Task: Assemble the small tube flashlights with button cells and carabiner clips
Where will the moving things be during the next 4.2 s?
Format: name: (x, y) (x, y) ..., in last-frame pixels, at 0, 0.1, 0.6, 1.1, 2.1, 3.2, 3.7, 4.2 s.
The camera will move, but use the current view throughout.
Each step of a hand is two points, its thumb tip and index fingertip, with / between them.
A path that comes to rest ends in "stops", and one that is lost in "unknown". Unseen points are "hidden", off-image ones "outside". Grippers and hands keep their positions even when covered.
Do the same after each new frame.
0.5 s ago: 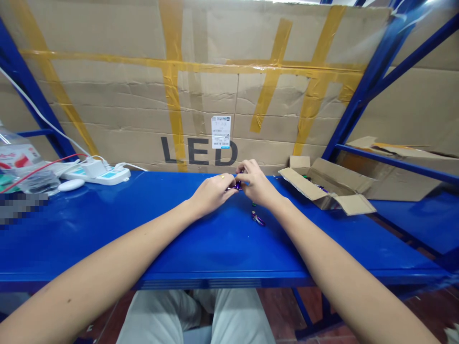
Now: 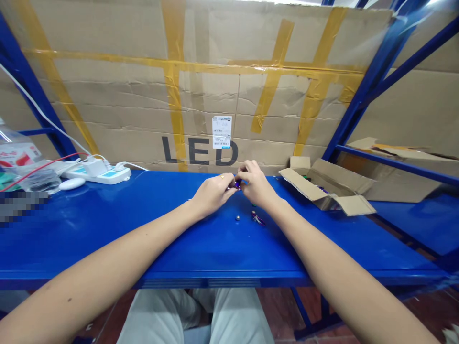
left hand: (233, 188)/(232, 188) (232, 189)/(232, 188) (240, 234)/(241, 237) (236, 186)/(238, 187) (235, 188)/(239, 189) (225, 170)/(221, 176) (218, 164)/(217, 166) (217, 162)/(217, 163)
right hand: (241, 180)/(233, 184) (243, 183)/(234, 185) (243, 186)/(238, 185) (236, 190)/(233, 192) (237, 187)/(235, 190) (242, 188)/(241, 189) (239, 192)/(241, 192) (238, 193)/(240, 192)

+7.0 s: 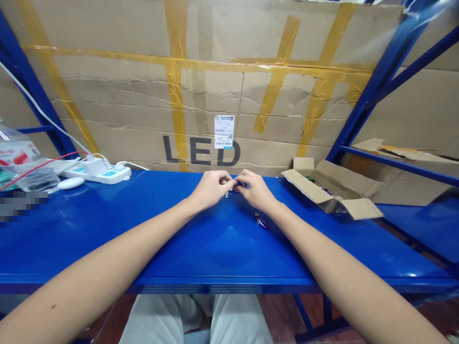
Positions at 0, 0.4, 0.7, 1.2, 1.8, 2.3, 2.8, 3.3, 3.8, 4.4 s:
purple flashlight tube: (237, 183) (251, 175) (251, 176) (246, 183) (241, 184) (229, 181) (216, 175) (214, 173) stops
end cap with purple carabiner: (261, 222) (261, 222) (261, 222) (261, 222) (261, 222) (260, 222) (250, 211) (245, 198) (243, 197) (240, 199)
left hand: (234, 182)/(233, 186) (248, 210)/(254, 209) (254, 214)/(257, 218) (238, 197)/(237, 198) (237, 185)/(236, 180) (229, 176)/(233, 175) (220, 171)/(216, 174) (222, 165)/(217, 171) stops
right hand: (236, 185)/(231, 187) (248, 179)/(244, 179) (247, 180)/(243, 181) (242, 187)/(239, 187) (232, 190)/(234, 194) (255, 222)/(257, 213) (255, 218)/(249, 218) (242, 203)/(244, 203) (235, 195)/(237, 196) (237, 194)/(235, 192)

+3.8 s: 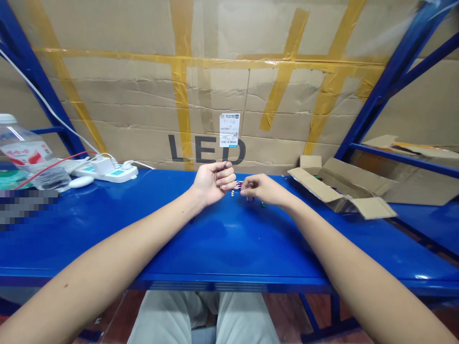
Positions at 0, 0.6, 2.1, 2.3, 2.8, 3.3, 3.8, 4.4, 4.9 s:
purple flashlight tube: (217, 173) (218, 173) (225, 176) (226, 183) (231, 183) (230, 182) (236, 185) stops
end cap with purple carabiner: (250, 196) (246, 198) (250, 200) (247, 195) (248, 179) (245, 186) stops
left hand: (228, 164)/(226, 167) (229, 165)/(225, 167) (233, 167)/(231, 172) (232, 173)/(236, 178) (241, 188)/(242, 182) (241, 187)/(240, 183) (240, 184)/(240, 190) (237, 181)/(236, 191) (246, 184)/(241, 186)
right hand: (241, 193)/(243, 194) (243, 193)/(241, 191) (246, 204)/(248, 205) (243, 190)/(245, 190) (245, 179)/(245, 176) (244, 183)/(241, 184) (243, 185)/(244, 187) (242, 184)/(244, 185) (243, 181)/(243, 180)

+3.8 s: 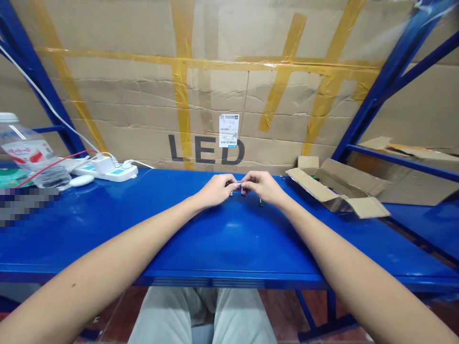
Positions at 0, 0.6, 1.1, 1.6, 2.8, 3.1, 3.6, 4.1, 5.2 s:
left hand: (238, 184)/(239, 190) (236, 180)/(234, 190) (244, 184)/(239, 186) (243, 184)/(238, 185) (239, 181)/(237, 184) (240, 180)/(236, 191) (237, 186)/(235, 191) (240, 185)/(238, 187) (236, 186)/(240, 176)

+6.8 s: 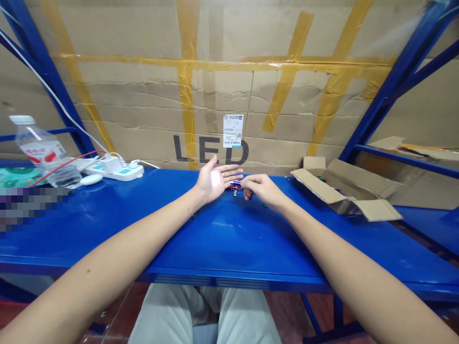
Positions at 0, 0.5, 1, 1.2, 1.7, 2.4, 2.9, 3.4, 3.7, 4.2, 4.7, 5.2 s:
purple flashlight tube: (239, 183) (238, 184) (239, 183) (239, 182) (239, 183) (239, 183) (241, 181) (241, 182) (241, 182) (252, 171) (232, 178) (231, 179)
left hand: (219, 155)/(240, 165) (217, 152)/(238, 165) (217, 153)/(239, 166) (218, 153)/(239, 165) (216, 152)/(238, 164) (215, 152)/(237, 163) (214, 152)/(235, 162) (213, 153)/(236, 162) (214, 150)/(238, 162) (220, 181)/(219, 185) (209, 179)/(208, 183) (209, 180)/(209, 185)
right hand: (243, 185)/(245, 194) (243, 185)/(246, 196) (243, 185)/(244, 193) (244, 184)/(246, 193) (244, 183)/(247, 194) (243, 183)/(247, 192) (243, 179)/(247, 190) (242, 180)/(249, 192) (242, 179)/(250, 192) (252, 171)/(252, 175) (233, 178)/(233, 181) (234, 179)/(230, 180)

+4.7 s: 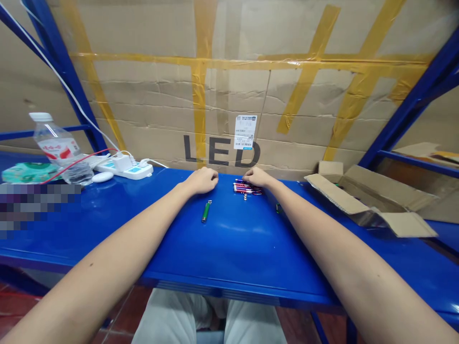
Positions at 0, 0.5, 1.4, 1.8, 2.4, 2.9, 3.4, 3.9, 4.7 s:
green flashlight tube: (206, 211) (206, 211) (206, 211) (229, 223) (278, 203) (275, 193) (271, 197) stops
left hand: (219, 181)/(218, 185) (219, 182)/(219, 187) (207, 200)/(214, 199) (227, 200)/(229, 200) (253, 201)/(253, 199) (250, 203)/(250, 207) (250, 204)/(251, 205) (249, 202)/(252, 204) (259, 193)/(263, 196)
right hand: (243, 180)/(243, 184) (244, 182)/(239, 182) (209, 213)/(212, 211) (234, 232)/(238, 231) (279, 207)/(271, 206) (266, 201)/(262, 197) (263, 203)/(256, 199) (263, 203)/(262, 204) (260, 203)/(256, 204)

